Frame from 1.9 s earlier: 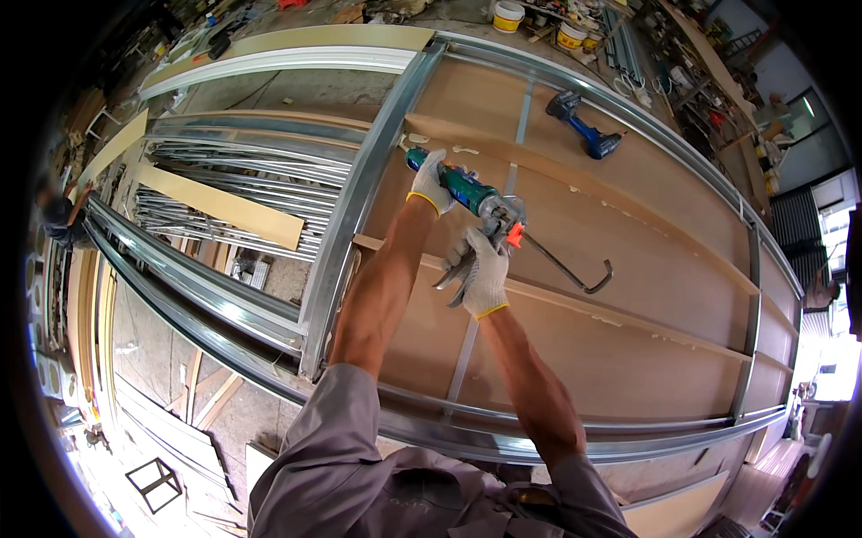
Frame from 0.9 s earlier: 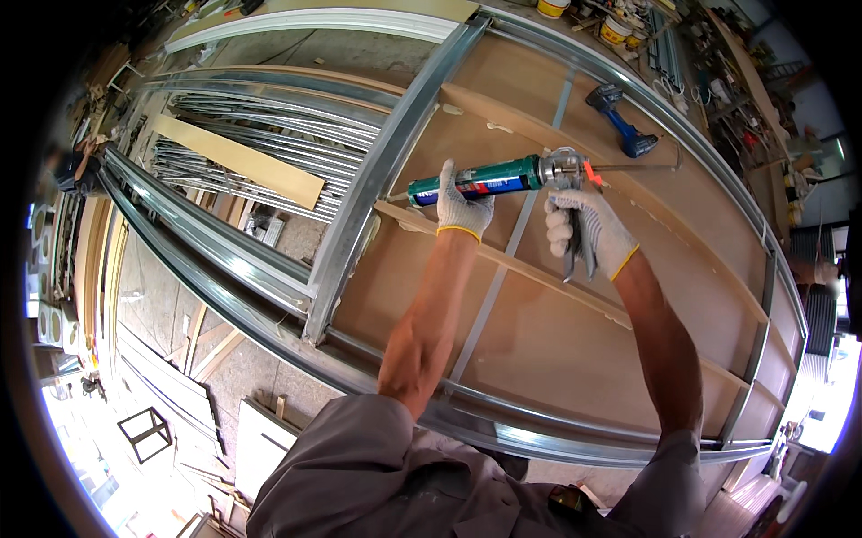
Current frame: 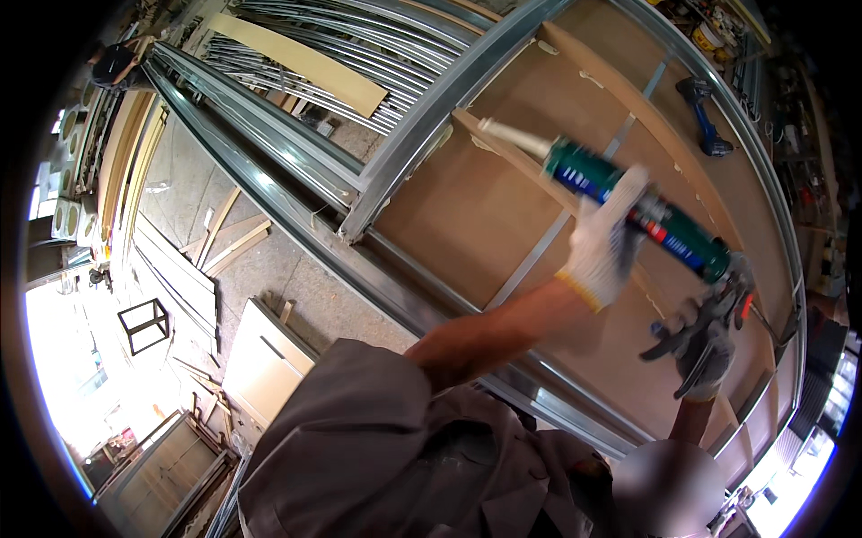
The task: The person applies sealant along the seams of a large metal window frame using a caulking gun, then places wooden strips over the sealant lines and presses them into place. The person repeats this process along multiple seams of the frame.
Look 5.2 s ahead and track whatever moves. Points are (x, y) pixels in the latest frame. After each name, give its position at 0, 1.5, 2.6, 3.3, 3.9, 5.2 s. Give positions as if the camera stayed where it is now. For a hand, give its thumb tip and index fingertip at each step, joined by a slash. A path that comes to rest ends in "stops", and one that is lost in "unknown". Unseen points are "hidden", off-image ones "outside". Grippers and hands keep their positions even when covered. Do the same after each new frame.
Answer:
caulking gun with green and blue cartridge: (690, 246) (590, 336) (692, 406) (701, 421) (707, 433) (735, 457)
left hand: (632, 171)/(629, 174) (500, 302)/(521, 303) (664, 419)/(667, 387) (679, 427)/(680, 408) (687, 437)/(690, 423) (721, 464)/(722, 452)
right hand: (719, 330)/(705, 284) (610, 383)/(608, 386) (700, 435)/(700, 436) (703, 452)/(703, 451) (709, 462)/(705, 459) (735, 480)/(739, 477)

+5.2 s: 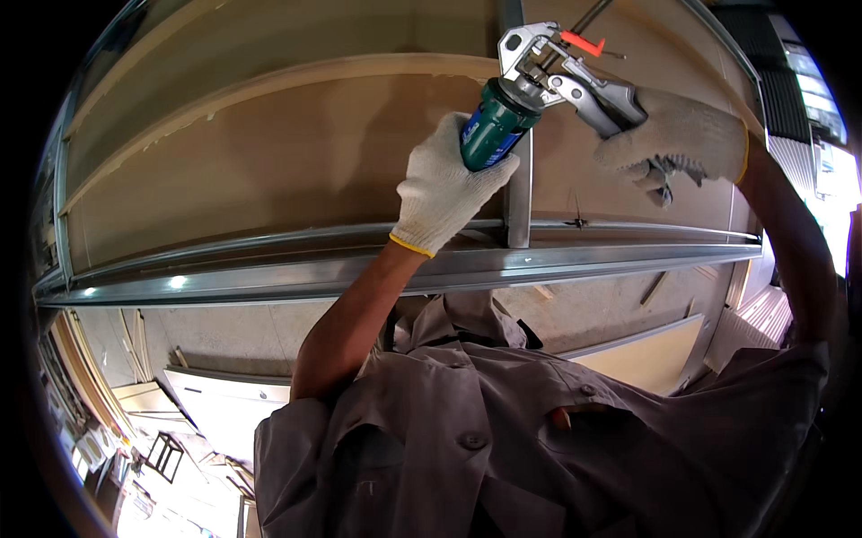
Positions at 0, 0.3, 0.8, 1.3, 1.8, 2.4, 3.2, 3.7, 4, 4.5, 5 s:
caulking gun with green and blue cartridge: (509, 105) (513, 92) (458, 100) (529, 118) (594, 261) (425, 182) (377, 198) (345, 2) outside (365, 2) (361, 5)
left hand: (514, 160)/(480, 135) (540, 142)/(504, 126) (503, 141)/(476, 136) (562, 165)/(538, 144) (576, 245)/(602, 210) (458, 182)/(477, 150) (415, 244)/(446, 202) (407, 23)/outside outside (423, 26)/outside (417, 47)/(429, 7)
right hand: (602, 157)/(619, 142) (620, 130)/(607, 81) (571, 117)/(579, 115) (636, 148)/(612, 137) (564, 379)/(578, 347) (381, 264)/(407, 252) (287, 248)/(328, 266) (285, 97)/(318, 83) (375, 22)/(398, 16) (319, 53)/(347, 56) (279, 49)/(323, 58)

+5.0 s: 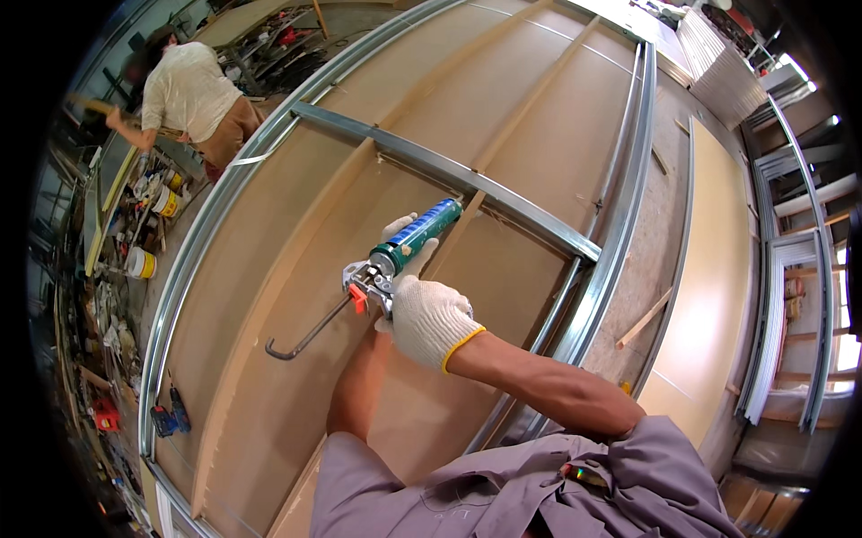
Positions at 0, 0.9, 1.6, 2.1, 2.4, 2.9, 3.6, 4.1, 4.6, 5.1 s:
caulking gun with green and blue cartridge: (387, 258) (357, 220) (381, 191) (671, 189) (616, 172) (573, 171) (569, 148) (595, 97) (626, 62) (631, 49)
left hand: (438, 246)/(412, 219) (390, 217)/(378, 198) (397, 203)/(387, 183) (645, 186)/(660, 150) (590, 194)/(573, 204) (527, 163)/(534, 164) (530, 142)/(532, 146) (568, 86)/(569, 93) (606, 67)/(612, 76) (628, 91)/(621, 87)
right hand: (383, 325)/(411, 304) (331, 277)/(330, 264) (429, 259)/(439, 248) (685, 237)/(678, 221) (643, 198)/(637, 191) (611, 190)/(600, 194) (608, 167)/(610, 171) (624, 111)/(621, 113) (642, 78)/(642, 77) (646, 62)/(647, 63)

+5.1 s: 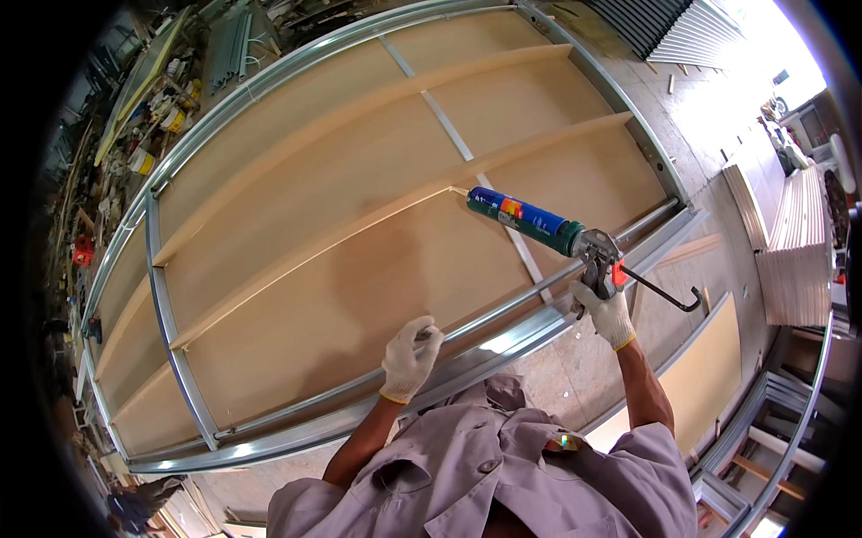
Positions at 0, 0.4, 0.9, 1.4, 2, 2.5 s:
caulking gun with green and blue cartridge: (568, 237) (625, 203) (673, 180) (675, 175) (616, 167) (630, 201)
left hand: (438, 333)/(429, 319) (456, 338)/(448, 328) (462, 343)/(450, 331) (460, 338)/(451, 323) (480, 197)/(462, 158) unknown
right hand: (574, 284)/(579, 287) (635, 242)/(638, 246) (678, 215)/(680, 222) (673, 210)/(677, 213) (621, 211)/(624, 208) (626, 244)/(633, 243)

